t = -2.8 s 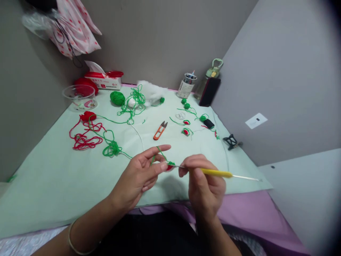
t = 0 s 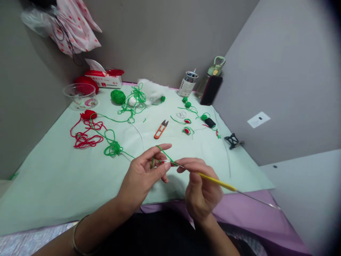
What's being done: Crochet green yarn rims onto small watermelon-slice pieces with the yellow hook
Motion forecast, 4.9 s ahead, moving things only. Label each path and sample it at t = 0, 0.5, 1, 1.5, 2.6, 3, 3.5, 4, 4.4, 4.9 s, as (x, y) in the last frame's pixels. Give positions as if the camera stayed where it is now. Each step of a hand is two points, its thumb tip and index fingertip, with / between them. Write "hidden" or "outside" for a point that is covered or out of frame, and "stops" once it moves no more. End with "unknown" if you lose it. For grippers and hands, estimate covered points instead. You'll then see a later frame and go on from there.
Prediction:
yellow-handled crochet hook: (220, 183) (219, 178) (186, 207) (209, 172) (207, 160) (205, 166) (203, 157) (210, 157) (210, 200) (188, 209)
crocheted watermelon slice: (172, 164) (172, 166) (172, 167) (172, 166) (172, 169) (175, 166) (178, 168) (172, 171) (170, 167) (170, 167)
loose tangle of green yarn: (113, 149) (114, 149) (119, 154) (121, 154) (123, 156) stops
left hand: (173, 162)/(172, 145) (172, 162)/(172, 147) (176, 162)/(175, 147) (178, 165)/(176, 149) (177, 168)/(180, 149) (180, 168)/(178, 149) (176, 165)/(175, 149) (170, 164)/(173, 151) (169, 163)/(170, 148) (170, 159)/(173, 148)
right hand: (194, 171)/(184, 168) (193, 169)/(183, 169) (175, 175)/(168, 170) (184, 165)/(178, 163) (196, 158)/(186, 160) (186, 160)/(179, 160) (192, 154)/(185, 157) (197, 158)/(187, 162) (186, 177)/(174, 174) (171, 178)/(167, 170)

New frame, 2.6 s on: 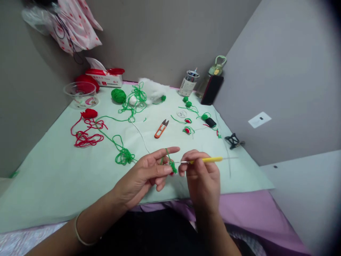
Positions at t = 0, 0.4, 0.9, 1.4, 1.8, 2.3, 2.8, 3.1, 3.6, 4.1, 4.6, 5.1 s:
yellow-handled crochet hook: (208, 160) (205, 166) (204, 157) (211, 157) (210, 200) (188, 208) (194, 210) (193, 213) (198, 214) (186, 210) stops
left hand: (178, 167)/(180, 149) (180, 167)/(179, 149) (176, 165)/(176, 148) (170, 163)/(174, 151) (170, 162)/(171, 147) (171, 158)/(174, 148) (167, 161)/(170, 147) (171, 163)/(170, 144) (176, 167)/(175, 148) (168, 158)/(170, 148) (170, 160)/(170, 147) (173, 162)/(173, 146)
right hand: (196, 157)/(187, 160) (187, 160)/(180, 160) (193, 154)/(186, 156) (197, 158)/(188, 161) (187, 176)/(175, 173) (172, 177)/(167, 170) (176, 178)/(169, 172) (175, 178)/(169, 171) (180, 181)/(175, 173) (174, 176)/(164, 172) stops

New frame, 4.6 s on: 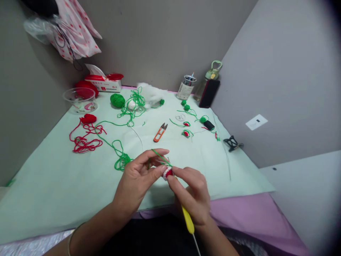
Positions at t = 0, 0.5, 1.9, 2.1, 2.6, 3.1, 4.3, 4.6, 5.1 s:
yellow-handled crochet hook: (188, 218) (187, 216) (209, 165) (205, 173) (208, 165) (203, 161) (208, 174) (210, 169) (194, 196)
loose tangle of green yarn: (123, 162) (124, 162) (124, 163) (125, 163) (125, 163) (126, 163) (129, 158) (128, 154) (132, 159)
left hand: (168, 165)/(168, 152) (172, 167)/(171, 151) (170, 170)/(171, 152) (172, 169)/(171, 150) (168, 165)/(171, 156) (173, 173)/(174, 158) (170, 167)/(170, 150) (169, 167)/(169, 153) (171, 165)/(172, 154)
right hand: (174, 182)/(165, 179) (175, 180)/(166, 177) (193, 165)/(185, 167) (182, 168)/(175, 166) (193, 164)/(185, 165) (192, 162)/(183, 164) (184, 168)/(177, 167) (194, 167)/(185, 168) (177, 175)/(170, 169)

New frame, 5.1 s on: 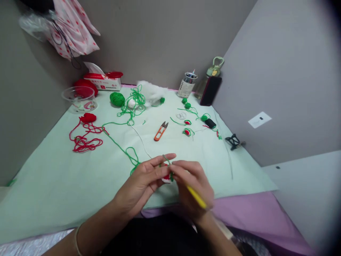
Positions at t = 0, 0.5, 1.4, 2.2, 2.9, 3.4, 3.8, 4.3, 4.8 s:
yellow-handled crochet hook: (196, 196) (204, 170) (204, 158) (202, 213) (206, 209) (200, 210) (196, 210) (193, 214) (190, 214)
crocheted watermelon slice: (167, 176) (171, 172) (172, 169) (171, 169) (173, 173) (168, 172) stops
left hand: (172, 164)/(173, 153) (174, 168)/(174, 155) (172, 164)/(174, 154) (175, 167)/(173, 152) (176, 166)/(176, 152) (169, 160)/(168, 148) (169, 164)/(164, 145) (166, 163)/(164, 145) (170, 172)/(173, 157)
right hand: (179, 174)/(171, 168) (183, 165)/(178, 164) (194, 157)/(185, 162) (175, 183)/(167, 174) (180, 182)/(177, 178) unknown

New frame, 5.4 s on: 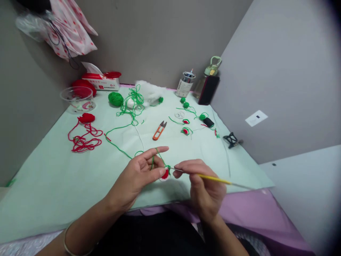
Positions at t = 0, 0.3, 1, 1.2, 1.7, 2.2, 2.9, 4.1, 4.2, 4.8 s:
yellow-handled crochet hook: (213, 178) (206, 169) (202, 166) (198, 163) (197, 157) (183, 122) (151, 148) (146, 146) (144, 145) (136, 141)
crocheted watermelon slice: (165, 174) (171, 176) (169, 173) (171, 170) (167, 162) (158, 125) (145, 133) (139, 133) (138, 132) (134, 126)
loose tangle of green yarn: (135, 156) (138, 155) (140, 156) (139, 155) (128, 151) (144, 139) (139, 145) (137, 144) (136, 144) (139, 143)
orange thread snips: (159, 131) (159, 131) (159, 131) (159, 131) (159, 131) (159, 131) (159, 131) (160, 128) (160, 128) (152, 127)
left hand: (169, 166)/(169, 147) (171, 171)/(172, 150) (172, 166)/(173, 151) (171, 167)/(172, 152) (164, 159)/(166, 145) (160, 122)/(160, 113) (148, 128)/(147, 129) (144, 128)/(141, 128) (143, 127)/(140, 126) (138, 124)/(136, 122)
right hand: (191, 173)/(181, 168) (188, 166)/(178, 167) (186, 162)/(179, 162) (181, 161)/(174, 160) (182, 155)/(175, 154) (167, 118)/(158, 117) (149, 127)/(145, 122) (156, 132)/(156, 134) (159, 133)/(157, 132) (153, 127)/(147, 128)

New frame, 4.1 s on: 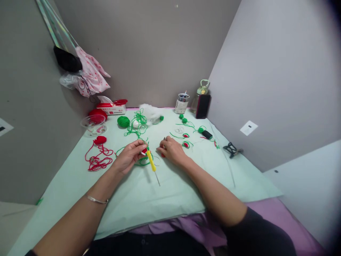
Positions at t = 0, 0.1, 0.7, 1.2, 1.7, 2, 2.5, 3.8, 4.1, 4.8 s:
yellow-handled crochet hook: (151, 161) (149, 160) (143, 157) (144, 160) (143, 160) (142, 161) (142, 162) (115, 161) (122, 164) (134, 170)
crocheted watermelon slice: (145, 150) (144, 149) (140, 144) (143, 146) (143, 146) (143, 148) (144, 149) (116, 135) (118, 140) (122, 150)
loose tangle of green yarn: (143, 160) (142, 160) (145, 159) (145, 158) (146, 159) (146, 159) (146, 159) (129, 149) (127, 142) (139, 147)
orange thread snips: (163, 144) (163, 144) (155, 144) (154, 147) (154, 147) (154, 147) (156, 144) (179, 141) stops
left hand: (149, 145)/(146, 146) (148, 145)/(145, 144) (144, 142)/(142, 141) (146, 143)/(144, 143) (146, 144)/(145, 143) (146, 145)/(145, 144) (147, 146)/(146, 144) (116, 131)/(113, 124) unknown
right hand: (159, 148)/(159, 149) (162, 148)/(160, 148) (156, 144)/(151, 145) (152, 150)/(150, 148) (152, 151)/(150, 149) (152, 151)/(150, 149) (155, 145)/(153, 145) (127, 158)/(125, 148) (137, 142)/(140, 148) (138, 172)/(135, 139)

